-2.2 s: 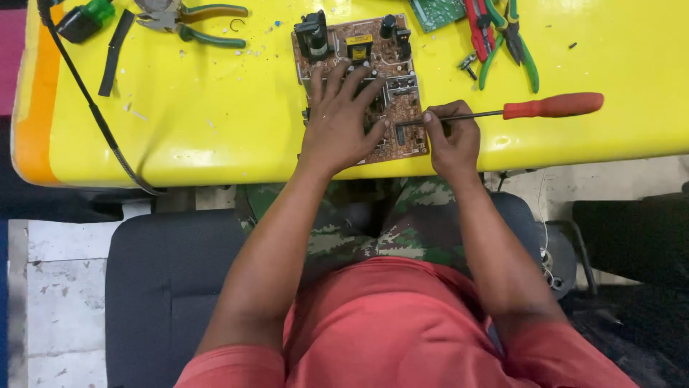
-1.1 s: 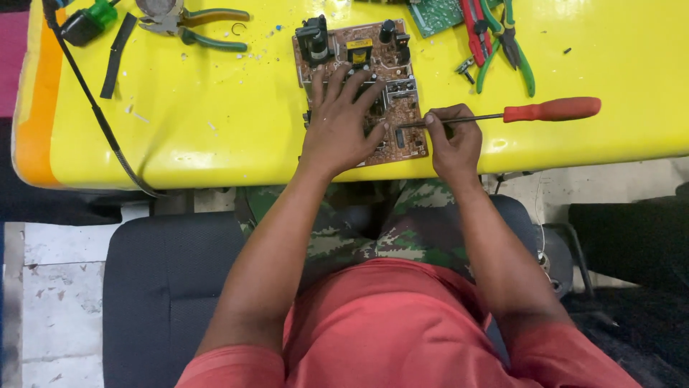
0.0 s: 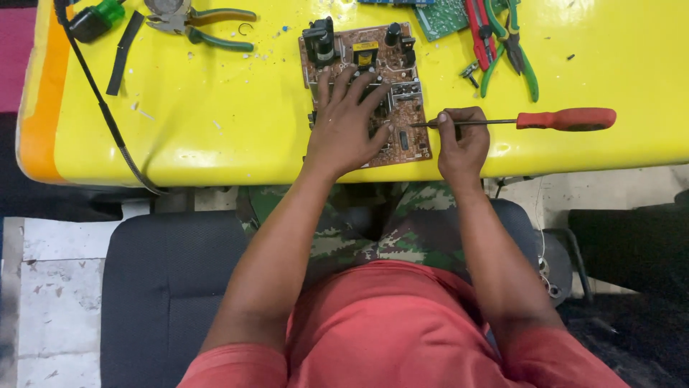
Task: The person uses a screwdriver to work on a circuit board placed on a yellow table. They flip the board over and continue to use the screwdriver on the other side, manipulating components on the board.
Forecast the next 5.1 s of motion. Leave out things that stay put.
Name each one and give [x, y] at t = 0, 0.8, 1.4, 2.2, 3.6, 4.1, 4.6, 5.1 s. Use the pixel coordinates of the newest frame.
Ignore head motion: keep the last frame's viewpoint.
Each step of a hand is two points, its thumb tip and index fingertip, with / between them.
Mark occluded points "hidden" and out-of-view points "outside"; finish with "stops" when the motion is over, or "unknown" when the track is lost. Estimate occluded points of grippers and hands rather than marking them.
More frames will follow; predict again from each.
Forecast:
red-handled screwdriver: [519, 121] [508, 118] [503, 142] [491, 145] [437, 166] [446, 179] [465, 141] [431, 76]
left hand: [392, 125]/[388, 85] [392, 125]/[388, 84] [406, 144]/[400, 110] [356, 156]/[380, 124] [358, 131]/[352, 116] [356, 127]/[360, 118] stops
right hand: [443, 114]/[447, 115] [432, 119]/[436, 120] [435, 120]/[437, 119] [415, 130]/[415, 125] [377, 139]/[373, 131] [384, 147]/[380, 138] [397, 125]/[391, 125] [384, 106]/[386, 107]

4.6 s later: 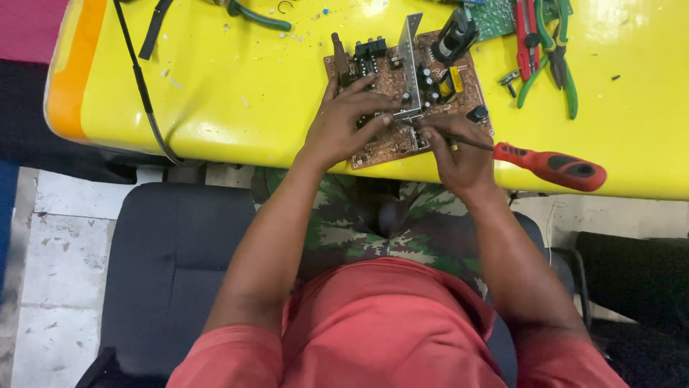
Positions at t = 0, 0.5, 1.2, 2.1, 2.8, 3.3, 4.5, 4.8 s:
red-handled screwdriver: [497, 151] [472, 79] [487, 71] [452, 81] [487, 70] [466, 174] [464, 188] [455, 191]
left hand: [388, 120]/[396, 111] [390, 119]/[396, 112] [390, 120]/[396, 111] [388, 119]/[394, 112] [389, 118]/[394, 111] [378, 112]/[389, 108] stops
right hand: [429, 125]/[422, 125] [418, 104]/[419, 105] [427, 103]/[422, 93] [422, 101]/[414, 97] [429, 96]/[423, 88] [410, 142]/[407, 135] [411, 154]/[403, 152] [410, 155]/[399, 153]

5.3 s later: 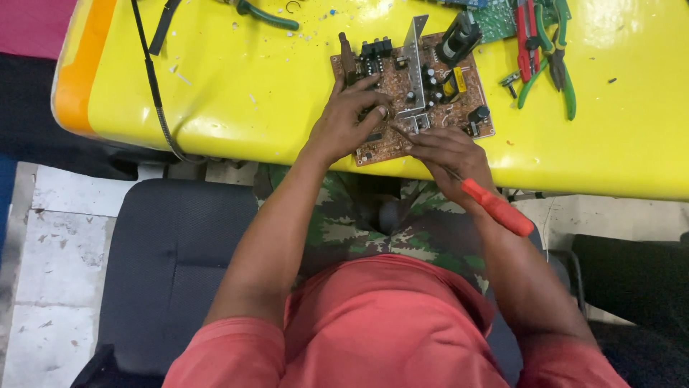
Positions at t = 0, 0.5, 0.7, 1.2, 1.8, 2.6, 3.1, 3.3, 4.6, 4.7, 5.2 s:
red-handled screwdriver: [467, 185] [450, 188] [463, 190] [453, 189] [454, 191] [440, 200] [441, 196] [455, 197] [437, 194] [442, 197] [446, 199]
right hand: [418, 154]/[408, 153] [410, 152]/[399, 147] [414, 160]/[402, 157] [410, 154]/[401, 150] [410, 156]/[402, 151] [408, 161]/[398, 155] [402, 160]/[397, 154] [412, 164]/[402, 156] [402, 157]/[394, 149] [404, 160]/[395, 152] [409, 157]/[401, 149]

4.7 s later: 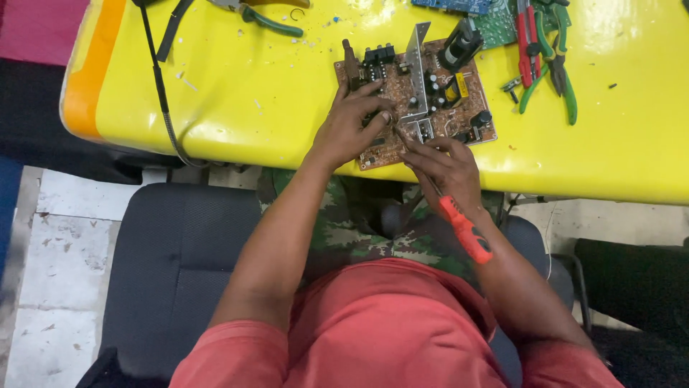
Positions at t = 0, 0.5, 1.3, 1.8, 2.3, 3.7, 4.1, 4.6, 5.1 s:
red-handled screwdriver: [446, 200] [450, 202] [440, 202] [436, 205] [444, 206] [472, 190] [488, 110] [482, 143] [480, 129]
right hand: [407, 164]/[399, 157] [413, 161]/[404, 153] [407, 161]/[404, 154] [406, 164]/[400, 155] [410, 167]/[401, 158] [423, 158]/[417, 152] [423, 122]/[425, 115] [414, 136]/[414, 131] [410, 134]/[414, 130]

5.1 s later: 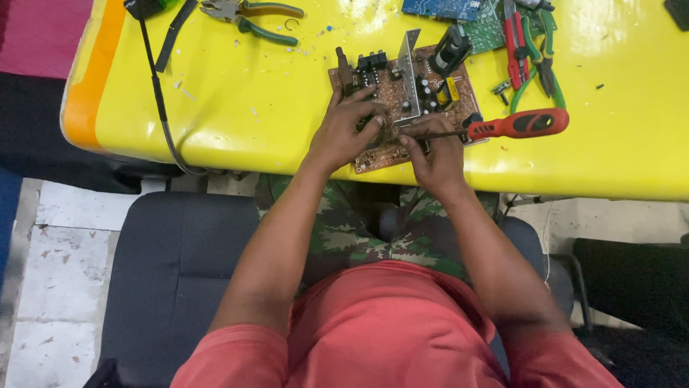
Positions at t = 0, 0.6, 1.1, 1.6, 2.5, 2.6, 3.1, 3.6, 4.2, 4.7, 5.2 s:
red-handled screwdriver: [472, 130] [478, 130] [481, 134] [491, 134] [488, 138] [483, 144] [465, 159] [470, 150] [491, 152] [478, 152] [478, 161]
left hand: [380, 117]/[386, 117] [381, 117]/[384, 119] [380, 118]/[384, 120] [381, 117]/[384, 120] [382, 118]/[384, 119] [381, 118]/[385, 119] [381, 117]/[385, 119] [381, 118]/[384, 120] [381, 117]/[385, 119] [380, 116]/[385, 116] [390, 127]/[394, 117]
right hand: [403, 137]/[407, 133] [408, 139]/[411, 136] [412, 137]/[413, 135] [421, 137]/[424, 134] [421, 146]/[421, 143] [416, 147]/[418, 143] [397, 152]/[402, 150] [400, 156]/[403, 152] [414, 149]/[416, 146] [411, 142]/[412, 137] [411, 147]/[411, 141]

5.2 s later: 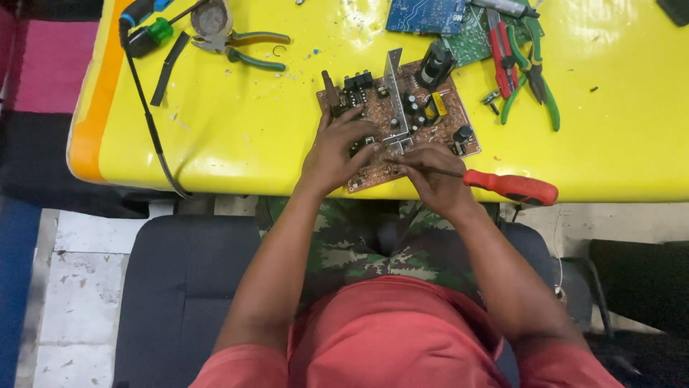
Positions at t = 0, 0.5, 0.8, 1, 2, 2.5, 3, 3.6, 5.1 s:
brown circuit board with green underside: [397, 124] [402, 123] [405, 124] [401, 125] [401, 125] [407, 123] [398, 87] [406, 109] [415, 66]
red-handled screwdriver: [468, 177] [465, 193] [479, 207] [486, 216] [469, 199] [490, 204] [501, 192] [492, 166] [494, 176]
left hand: [379, 147]/[382, 137] [386, 150]/[383, 137] [386, 147]/[384, 136] [395, 153]/[391, 135] [413, 167]/[396, 136] [398, 160]/[391, 142] [398, 130]/[395, 110] [369, 111]/[382, 97] [400, 29]/[398, 50]
right hand: [401, 166]/[400, 160] [399, 167]/[398, 164] [424, 164]/[417, 155] [461, 153]/[452, 140] [439, 153]/[442, 155] [459, 155]/[462, 145] [461, 145]/[482, 112] [449, 132]/[478, 89] [479, 120]/[507, 96]

